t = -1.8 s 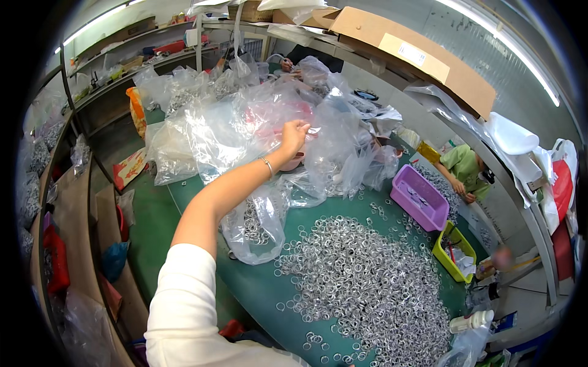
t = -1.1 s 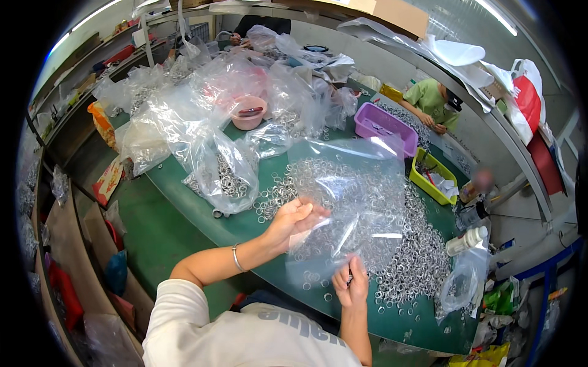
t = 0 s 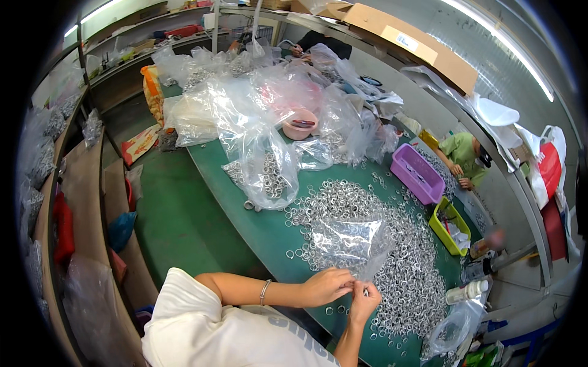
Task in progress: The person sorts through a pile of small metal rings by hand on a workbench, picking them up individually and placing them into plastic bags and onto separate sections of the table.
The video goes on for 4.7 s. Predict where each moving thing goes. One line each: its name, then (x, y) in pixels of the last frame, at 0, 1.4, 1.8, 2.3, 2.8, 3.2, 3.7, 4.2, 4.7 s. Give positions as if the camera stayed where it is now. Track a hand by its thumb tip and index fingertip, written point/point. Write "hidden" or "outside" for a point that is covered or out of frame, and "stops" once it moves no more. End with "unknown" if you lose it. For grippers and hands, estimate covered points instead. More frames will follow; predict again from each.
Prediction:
clear plastic bag: (351, 248) (380, 251) (379, 246) (368, 255) (371, 263) (364, 272) (372, 234) (329, 169) (338, 187)
left hand: (349, 293)/(355, 281) (360, 233)/(360, 228) (354, 223)/(352, 213) (341, 232)/(351, 224) (349, 228)/(340, 242) (361, 245)/(362, 225) (371, 210)/(378, 204) (354, 158)/(364, 151) (305, 283)/(316, 271)
right hand: (355, 280)/(352, 287) (362, 253)/(376, 240) (397, 267)/(403, 266) (406, 261)/(405, 259) (411, 271)/(406, 265) (408, 266)/(401, 270) (342, 258)/(355, 240) (330, 209)/(331, 195) (345, 315)/(349, 308)

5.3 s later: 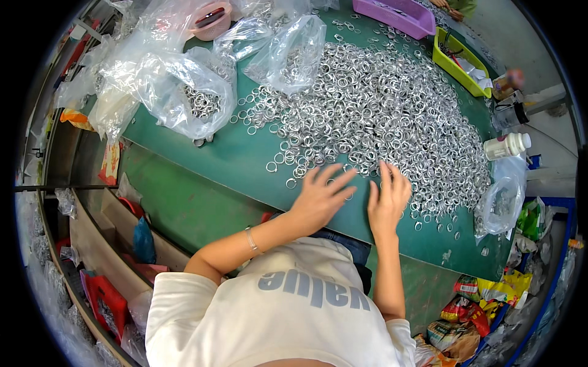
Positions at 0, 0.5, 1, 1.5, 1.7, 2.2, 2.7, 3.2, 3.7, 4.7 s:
left hand: (335, 201)/(348, 188) (297, 170)/(312, 163) (321, 203)/(337, 194) (336, 203)/(345, 188) (315, 194)/(327, 184) (348, 198)/(357, 185) (342, 191)/(348, 176) (337, 191)/(341, 177) (314, 205)/(321, 186) (288, 188)/(286, 167)
right hand: (375, 183)/(383, 163) (353, 216)/(355, 201) (379, 193)/(383, 187) (388, 193)/(392, 185) (373, 180)/(377, 173) (388, 191)/(391, 183) (374, 184)/(378, 181) (392, 187)/(391, 181) (353, 186)/(351, 185) (366, 185)/(368, 176)

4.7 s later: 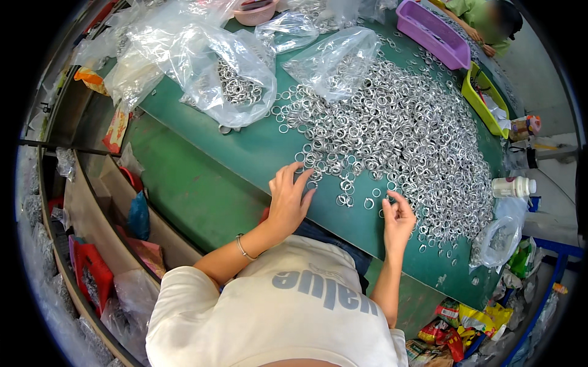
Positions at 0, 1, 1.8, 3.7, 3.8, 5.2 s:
handful of metal rings: hidden hidden hidden (360, 177) (365, 177) (357, 192)
left hand: (309, 192)/(312, 171) (296, 175)/(299, 155) (306, 171)/(310, 161) (305, 176)/(307, 163) (305, 176)/(307, 162) (308, 166)/(310, 162)
right hand: (383, 202)/(387, 194) (370, 187)/(364, 181) (349, 179)/(346, 169) (358, 178)/(361, 172) (361, 176)/(363, 171) (358, 169)/(351, 173)

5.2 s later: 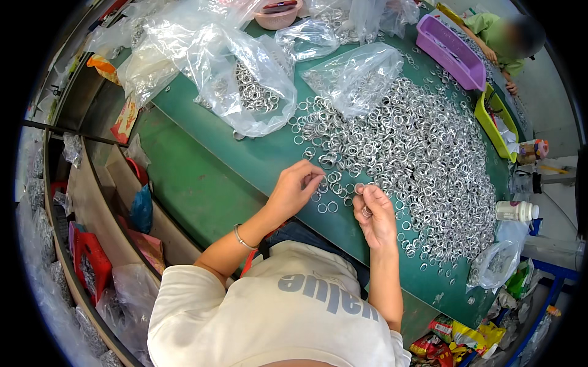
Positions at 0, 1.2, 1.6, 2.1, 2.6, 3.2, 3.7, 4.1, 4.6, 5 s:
handful of metal rings: (366, 209) hidden (369, 179) (362, 178) (382, 193) hidden hidden hidden (367, 170) (371, 174)
left hand: (320, 180)/(321, 176) (322, 175)/(329, 163) (324, 161)/(327, 149) (318, 159)/(316, 156) (312, 165)/(315, 168) (315, 164)/(316, 152) (339, 167)/(346, 156) (333, 159)/(340, 152) (331, 164)/(333, 159) (330, 147)/(331, 142)
right hand: (369, 187)/(361, 190) (360, 171)/(362, 165) (359, 178)/(363, 176) (354, 177)/(359, 172) (381, 177)/(378, 183) (359, 160)/(364, 150) (353, 176)/(356, 167) (364, 161)/(366, 158) (365, 170)/(368, 164) (372, 167)/(373, 163)

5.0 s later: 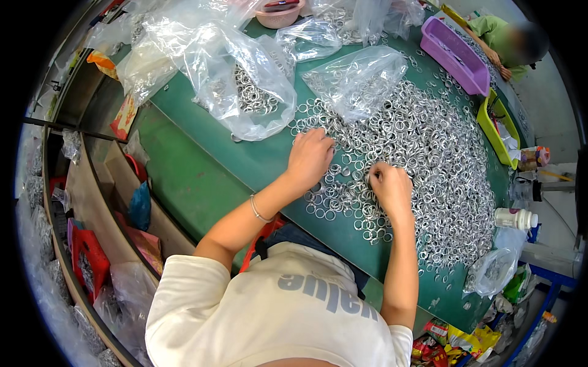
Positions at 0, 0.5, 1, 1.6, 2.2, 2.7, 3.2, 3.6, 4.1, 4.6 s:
handful of metal rings: (371, 179) (376, 185) (381, 191) hidden hidden hidden hidden hidden (374, 167) (413, 194)
handful of metal rings: hidden (326, 155) (332, 172) (325, 176) hidden hidden hidden (271, 226) hidden hidden
red plastic stool: (256, 244) (256, 244) (256, 244) (256, 244) (256, 244) (256, 244) (256, 244) (256, 244) (227, 267) (261, 236)
left hand: (331, 150)/(332, 145) (328, 153)/(334, 151) (334, 171)/(339, 167) (329, 179)/(337, 167) (287, 180)/(283, 175) (287, 216)/(287, 216) (274, 227)/(280, 225) (262, 219)/(278, 217) (260, 225)/(264, 228) (249, 248)/(247, 249)
right hand: (373, 172)/(374, 168) (369, 162)/(374, 164) (391, 169)/(381, 169) (368, 171)/(365, 169) (370, 167)/(371, 166) (371, 165)/(374, 162) (378, 163)/(381, 162) (382, 167)/(385, 165) (374, 169)/(374, 160) (416, 179)/(411, 177)

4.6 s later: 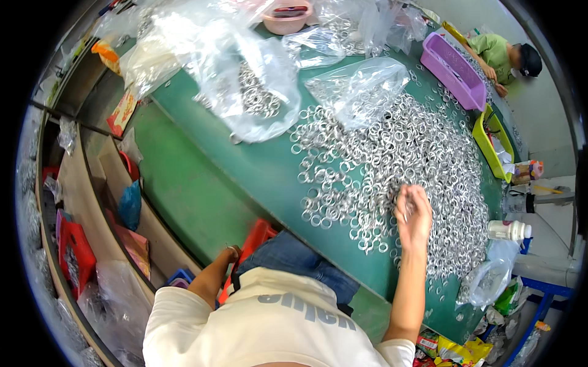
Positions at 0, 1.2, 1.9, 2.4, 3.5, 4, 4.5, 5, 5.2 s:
handful of metal rings: (409, 207) hidden (411, 264) hidden (448, 260) (437, 269) (445, 270) (447, 265) (452, 251)
handful of metal rings: hidden hidden hidden (411, 190) (395, 229) (391, 245) (409, 232) (424, 219) (421, 220)
left hand: (238, 257)/(236, 258) (290, 240)/(302, 242) (390, 220)/(397, 208) (411, 197)/(413, 188) (403, 226)/(405, 228) (409, 238)/(411, 242) (428, 228)/(432, 226) (431, 228)/(428, 223) (430, 226)/(427, 230)
right hand: (412, 192)/(408, 191) (395, 262)/(392, 258) (414, 248)/(414, 246) (417, 215)/(421, 214) (446, 252)/(447, 246) (450, 261)/(445, 259) (446, 258)/(446, 257) (448, 255)/(446, 255) (451, 244)/(452, 245)

